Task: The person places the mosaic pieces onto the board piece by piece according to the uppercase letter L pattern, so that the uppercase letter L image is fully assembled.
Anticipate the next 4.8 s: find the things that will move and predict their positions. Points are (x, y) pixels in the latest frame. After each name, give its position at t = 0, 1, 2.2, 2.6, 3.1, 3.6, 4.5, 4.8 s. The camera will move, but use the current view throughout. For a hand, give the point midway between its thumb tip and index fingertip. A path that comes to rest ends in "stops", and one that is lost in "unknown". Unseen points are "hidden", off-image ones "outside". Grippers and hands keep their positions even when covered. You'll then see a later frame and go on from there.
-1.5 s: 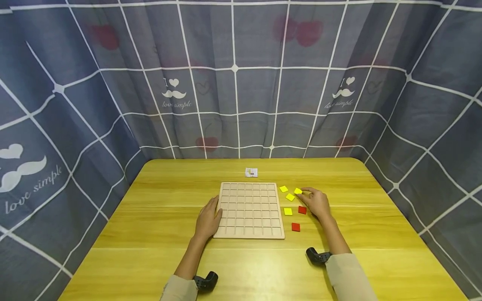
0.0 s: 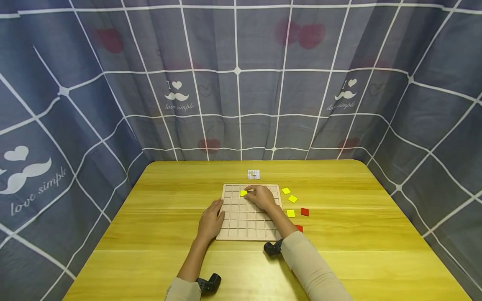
yellow square tile: (286, 191) (286, 191) (258, 191) (244, 199) stops
yellow square tile: (293, 199) (293, 199) (293, 199) (293, 199) (293, 199) (293, 199) (291, 197) (280, 194)
right hand: (242, 194) (278, 186) (257, 194) (243, 200) (242, 201) (263, 195) (292, 200) (279, 197)

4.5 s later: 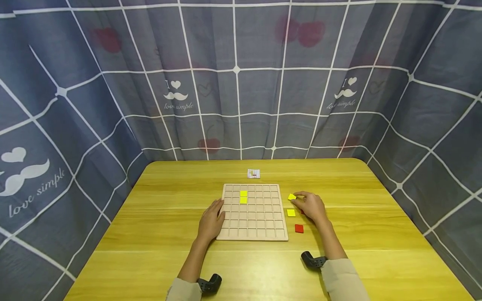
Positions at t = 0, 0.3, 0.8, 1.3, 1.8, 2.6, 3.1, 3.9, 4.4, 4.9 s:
yellow square tile: (291, 196) (280, 194) (249, 201) (243, 207) stops
yellow square tile: (291, 212) (291, 212) (291, 212) (291, 212) (291, 212) (291, 212) (291, 212) (272, 211) (245, 214) (243, 215)
right hand: (292, 199) (279, 196) (248, 203) (242, 208) (243, 208) (259, 204) (288, 210) (272, 213) (245, 216) (242, 217)

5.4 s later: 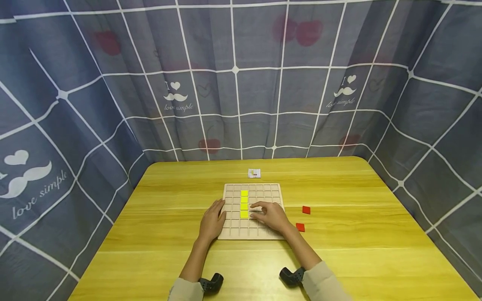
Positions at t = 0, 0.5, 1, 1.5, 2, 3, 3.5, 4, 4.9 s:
red square tile: (307, 210) (307, 210) (307, 210) (303, 206) (267, 214) (253, 214) stops
red square tile: (300, 227) (300, 227) (300, 227) (300, 227) (300, 227) (300, 227) (300, 227) (300, 227) (285, 216)
right hand: (249, 214) (281, 209) (307, 211) (304, 209) (268, 216) (253, 217) (268, 216) (297, 222) (287, 219)

